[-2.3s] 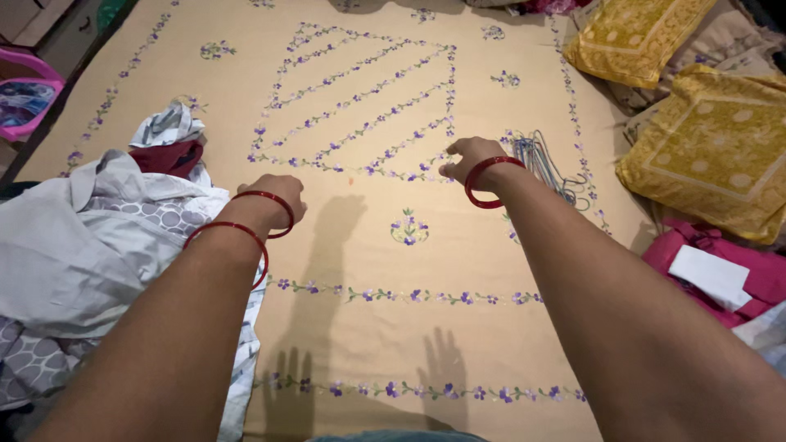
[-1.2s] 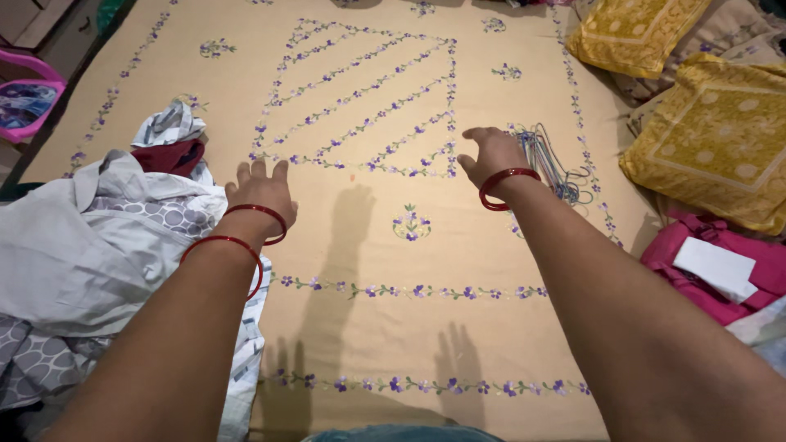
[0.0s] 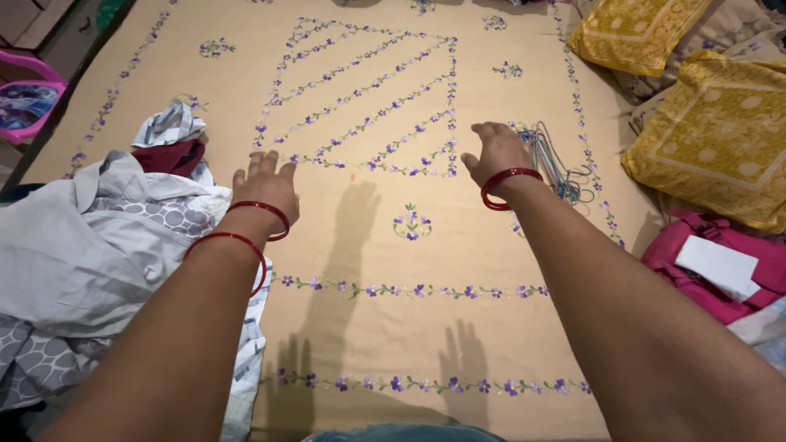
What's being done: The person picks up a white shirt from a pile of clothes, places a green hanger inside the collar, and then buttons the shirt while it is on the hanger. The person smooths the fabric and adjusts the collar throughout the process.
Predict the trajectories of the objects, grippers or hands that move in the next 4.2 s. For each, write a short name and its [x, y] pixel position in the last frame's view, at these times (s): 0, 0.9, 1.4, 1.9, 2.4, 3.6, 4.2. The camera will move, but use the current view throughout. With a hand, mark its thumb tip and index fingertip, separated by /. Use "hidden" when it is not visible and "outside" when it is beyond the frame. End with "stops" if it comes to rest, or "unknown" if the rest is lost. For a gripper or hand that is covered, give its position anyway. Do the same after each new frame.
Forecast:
left hand: [294, 197]/[290, 162] [318, 202]/[308, 166] [317, 219]/[302, 193] [317, 211]/[301, 189] [313, 211]/[299, 189] [296, 219]/[285, 212] [299, 220]/[287, 182]
right hand: [466, 158]/[477, 128] [472, 161]/[483, 132] [474, 175]/[485, 143] [474, 181]/[482, 147] [476, 185]/[483, 155] [478, 189]/[487, 156] [479, 187]/[494, 143]

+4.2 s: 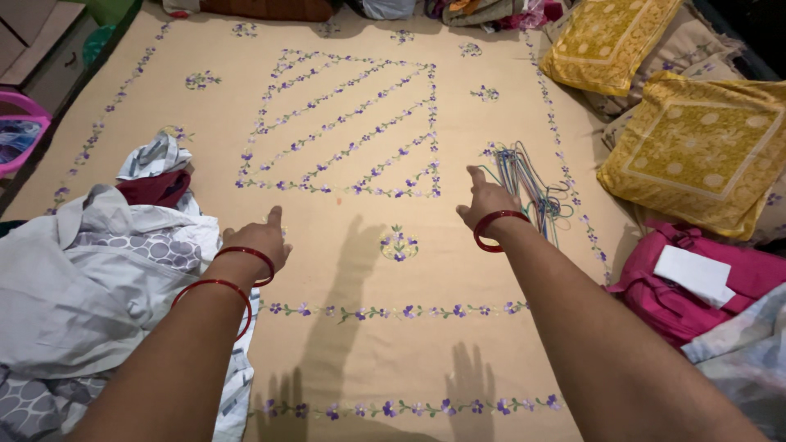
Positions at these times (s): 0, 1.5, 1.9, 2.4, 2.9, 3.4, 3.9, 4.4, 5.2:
left hand: [286, 248]/[274, 211] [281, 266]/[274, 231] [280, 256]/[267, 231] [265, 241]/[240, 223] [293, 188]/[273, 170] [247, 247]/[236, 227] [168, 294]/[144, 265] [95, 349]/[74, 330] [63, 335]/[3, 319]
right hand: [461, 210]/[474, 169] [457, 213]/[471, 175] [451, 209]/[463, 169] [404, 205]/[413, 159] [434, 169]/[449, 128] [433, 189]/[451, 139] [340, 222]/[339, 177] [247, 257]/[238, 229] [172, 275]/[157, 247]

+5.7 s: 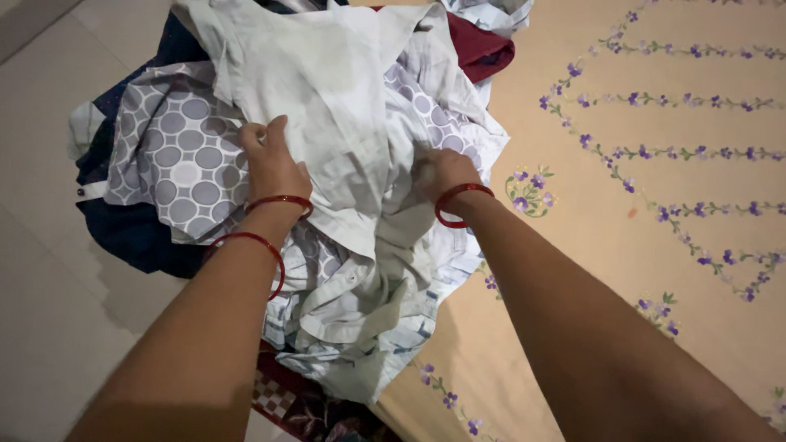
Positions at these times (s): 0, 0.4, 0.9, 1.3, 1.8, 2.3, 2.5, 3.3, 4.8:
white collared shirt: [344, 160] [343, 167] [338, 201] [374, 305] outside outside outside outside outside
left hand: [302, 167]/[283, 119] [297, 159]/[252, 118] [392, 198]/[388, 158] [583, 313]/[584, 287] [782, 422]/[774, 393] outside outside outside outside
right hand: [420, 181]/[418, 168] [458, 174]/[457, 179] [492, 238]/[485, 213] [546, 305]/[564, 215] [688, 380]/[685, 324] outside outside outside outside

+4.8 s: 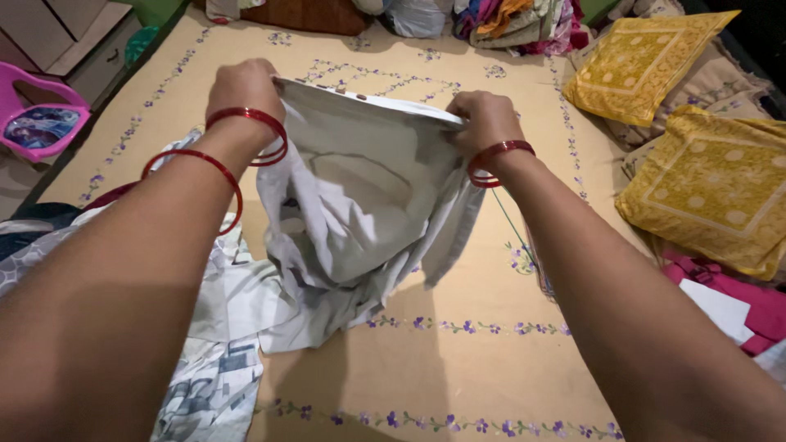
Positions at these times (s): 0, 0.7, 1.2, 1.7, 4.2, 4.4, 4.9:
white collared shirt: [356, 209] [382, 238] [373, 236] [381, 234] [384, 155] [371, 214] [380, 269]
left hand: [263, 94]/[274, 85] [404, 108]/[392, 91] [360, 156]/[364, 162] [369, 151]/[368, 152] [247, 55]/[229, 26] [238, 60]/[231, 28] [308, 134]/[298, 120]
right hand: [447, 135]/[449, 117] [390, 125]/[388, 115] [380, 111]/[368, 64] [390, 116]/[402, 96] unknown

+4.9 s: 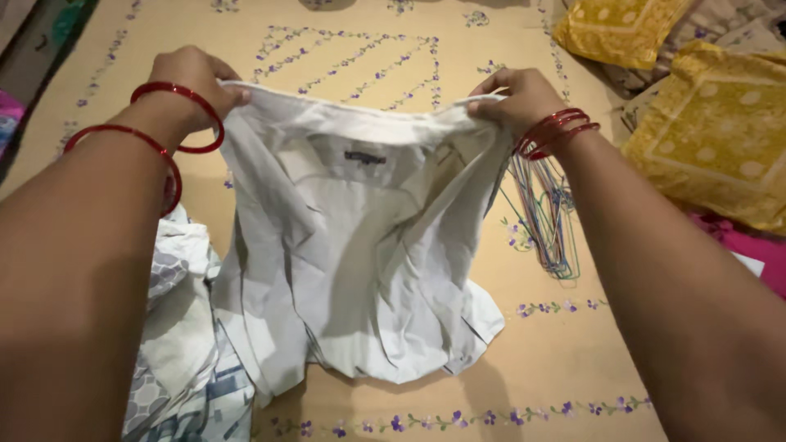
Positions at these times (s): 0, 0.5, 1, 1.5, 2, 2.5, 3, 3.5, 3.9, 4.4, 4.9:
white collared shirt: [356, 246] [360, 263] [365, 282] [378, 290] [371, 287] stops
green wire hanger: hidden hidden hidden hidden hidden hidden hidden hidden [545, 198] [547, 195] [537, 169]
left hand: [245, 97]/[231, 81] [282, 150]/[275, 138] [301, 186]/[296, 188] [316, 169]/[307, 162] [331, 184]/[319, 164] [334, 186]/[325, 171] [389, 181]/[385, 168] [443, 191]/[438, 178] [445, 197]/[444, 188] [442, 201]/[439, 193] [434, 188]/[439, 182]
right hand: [473, 106]/[478, 99] [465, 152]/[468, 144] [473, 198]/[474, 206] [452, 200]/[462, 197] [464, 191]/[466, 185] [479, 189]/[483, 184] [529, 191]/[528, 184] [546, 211]/[552, 203] [533, 217]/[539, 212] [555, 204]/[560, 193] [558, 172]/[557, 160]

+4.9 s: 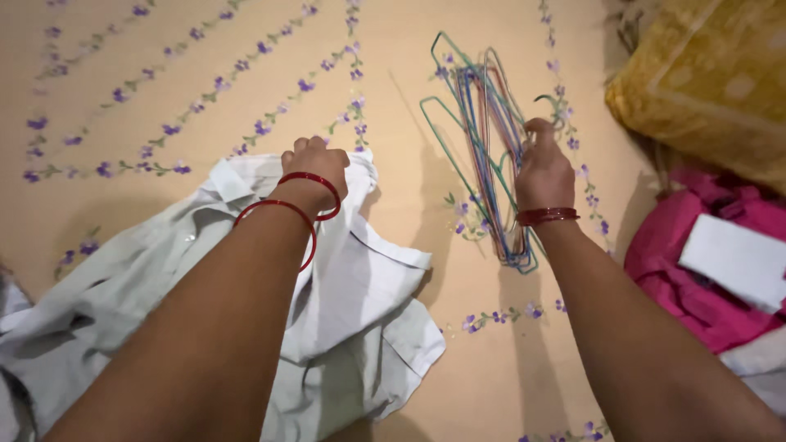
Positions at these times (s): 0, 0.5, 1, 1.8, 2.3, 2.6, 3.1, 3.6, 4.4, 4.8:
green wire hanger: [497, 141] [390, 165] [191, 260] [83, 248] [151, 231] [207, 243] [239, 246] [224, 242] [262, 221] [312, 183]
left hand: [331, 179]/[342, 164] [211, 197]/[228, 164] [54, 270]/[85, 205] outside/[11, 268] outside [47, 266]/[55, 261] [30, 242]/[44, 238] [3, 267]/[17, 258] [62, 252]/[75, 247] [152, 228]/[153, 217]
right hand: [531, 145]/[531, 125] [431, 157]/[421, 130] [199, 224]/[184, 207] [177, 214]/[142, 187] [250, 197]/[242, 186] [302, 208]/[314, 200] [360, 228]/[395, 231] [348, 223]/[389, 228] [368, 194]/[397, 195] [397, 198]/[416, 203]

